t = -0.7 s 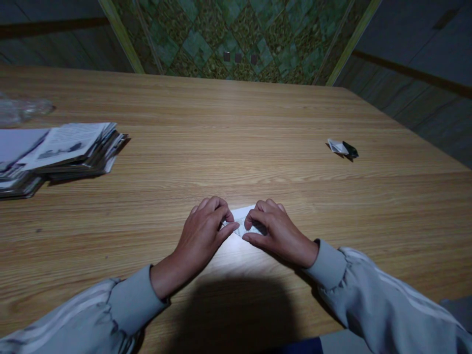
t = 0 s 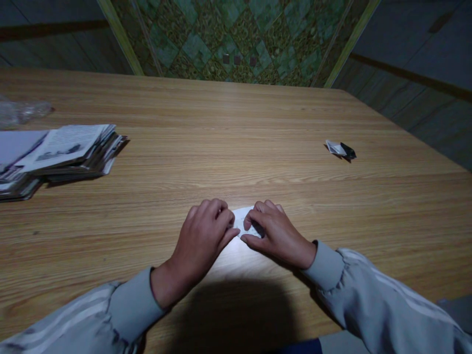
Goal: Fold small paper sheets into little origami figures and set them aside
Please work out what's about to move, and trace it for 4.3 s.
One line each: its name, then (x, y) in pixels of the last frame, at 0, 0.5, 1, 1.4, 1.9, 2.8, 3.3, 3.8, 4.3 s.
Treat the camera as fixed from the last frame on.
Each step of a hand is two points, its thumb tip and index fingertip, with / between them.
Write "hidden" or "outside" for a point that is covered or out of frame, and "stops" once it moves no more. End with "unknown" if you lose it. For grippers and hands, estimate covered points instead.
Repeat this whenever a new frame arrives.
left hand: (236, 226)/(229, 226) (238, 240)/(241, 237) (236, 233)/(233, 241) (230, 242)/(233, 238) (226, 253)/(238, 243) (238, 222)/(233, 224) (238, 223)/(229, 219) (236, 224)/(230, 227) (238, 258)/(235, 230)
right hand: (243, 236)/(246, 229) (252, 242)/(249, 230) (246, 240)/(250, 230) (250, 235)/(250, 237) (243, 224)/(249, 225) (237, 223)/(244, 222) (240, 217)/(243, 221) (239, 217)/(245, 219) (239, 217)/(246, 217)

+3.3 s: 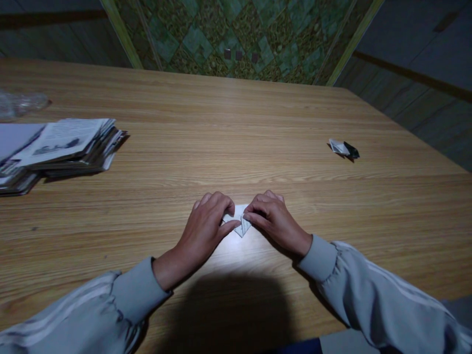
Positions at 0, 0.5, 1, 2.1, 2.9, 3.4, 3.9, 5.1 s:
left hand: (241, 222)/(232, 217) (239, 222)/(233, 226) (241, 256)/(238, 229) (236, 269)/(244, 233) (237, 270)/(242, 235) (239, 267)/(239, 233) (239, 270)/(235, 231) (233, 271)/(245, 239)
right hand: (243, 215)/(246, 220) (241, 215)/(248, 217) (242, 215)/(249, 215) (251, 209)/(257, 207) (242, 231)/(233, 229) (238, 228)/(238, 226) (238, 231)/(236, 227) (240, 224)/(237, 219)

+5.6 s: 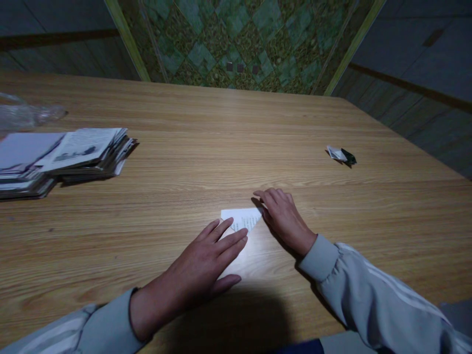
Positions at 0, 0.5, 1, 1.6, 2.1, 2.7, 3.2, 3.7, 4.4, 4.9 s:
left hand: (235, 275)/(248, 242) (232, 272)/(248, 243) (233, 269)/(248, 242) (236, 265)/(250, 245) (242, 265)/(253, 243) (242, 266)/(253, 243) (241, 265)/(252, 243) (240, 265)/(251, 244) (241, 271)/(249, 244) (241, 270)/(250, 243)
right hand: (259, 206)/(252, 198) (257, 218)/(254, 219) (247, 224)/(248, 211) (250, 221)/(249, 214) (249, 215)/(247, 214) (249, 218)/(250, 215) (253, 216)/(252, 218) (249, 222)/(252, 226) (250, 223)/(252, 227) (251, 217)/(253, 209)

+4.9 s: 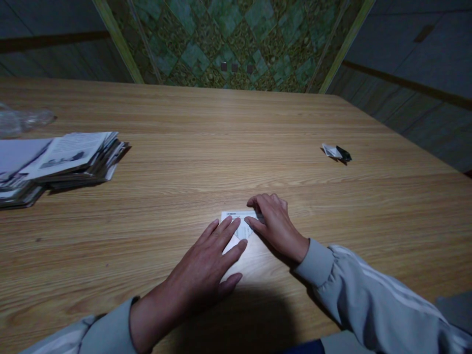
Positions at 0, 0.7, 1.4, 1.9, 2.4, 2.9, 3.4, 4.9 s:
small white printed paper sheet: (242, 224) (241, 224) (242, 224) (243, 226) (242, 230) (242, 236) (241, 226) (238, 217)
left hand: (238, 273)/(247, 245) (239, 273)/(246, 245) (227, 236)/(230, 223) (236, 226)/(232, 213) (239, 236)/(229, 225) (236, 238)/(229, 231) (237, 226)/(233, 228) (227, 224)/(225, 229)
right hand: (247, 219)/(249, 210) (250, 227)/(249, 232) (258, 218)/(261, 224) (253, 224)/(250, 212) (250, 230)/(249, 217) (249, 236)/(249, 225) (247, 219)/(249, 224) (250, 221)/(254, 224)

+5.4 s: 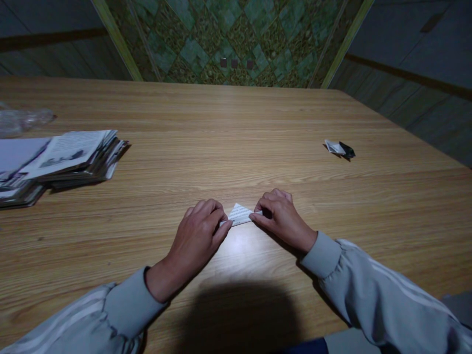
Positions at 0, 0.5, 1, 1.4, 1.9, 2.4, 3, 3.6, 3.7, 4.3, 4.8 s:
small white printed paper sheet: (240, 214) (239, 214) (239, 215) (241, 212) (240, 213) (241, 214) (235, 216) (238, 203) (238, 204) (242, 207) (243, 208)
left hand: (228, 220)/(224, 224) (228, 219)/(222, 223) (228, 218)/(221, 218) (237, 238)/(243, 225) (240, 248)/(243, 226) (233, 257)/(236, 227) (218, 243)/(226, 231) (236, 222)/(234, 201) (247, 219)/(247, 201) (246, 219)/(245, 195) (249, 224)/(246, 196)
right hand: (250, 216)/(258, 216) (249, 214)/(257, 215) (249, 214)/(258, 215) (249, 214)/(257, 215) (244, 227)/(246, 227) (256, 227)/(260, 232) (245, 222)/(245, 220) (249, 211)/(238, 204) (246, 214)/(236, 205) (248, 215)/(238, 195) (249, 215)/(240, 192)

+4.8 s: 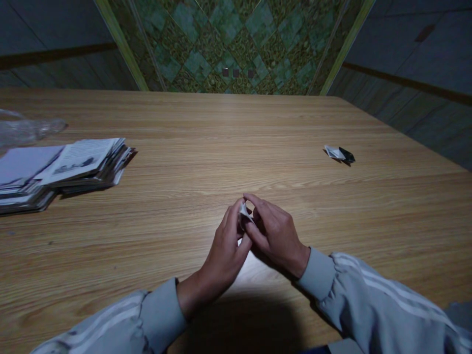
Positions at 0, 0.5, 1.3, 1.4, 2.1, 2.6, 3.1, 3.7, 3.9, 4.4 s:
small white printed paper sheet: (246, 212) (255, 214) (248, 223) (248, 223) (243, 219) (244, 218) (246, 213) (251, 208) (249, 208) (244, 207)
left hand: (251, 229)/(248, 201) (250, 229)/(245, 197) (245, 213)/(252, 205) (249, 215)/(253, 205) (244, 216)/(240, 211) (253, 228)/(246, 214) (249, 222)/(243, 194) (247, 214)/(248, 211) (252, 219)/(252, 228) (246, 216)/(245, 229)
right hand: (251, 220)/(242, 198) (251, 217)/(243, 196) (252, 216)/(238, 203) (251, 218)/(237, 204) (251, 225)/(248, 225) (250, 226)/(249, 224) (249, 221)/(249, 196) (250, 216)/(253, 188) (249, 216)/(250, 194) (251, 209)/(257, 223)

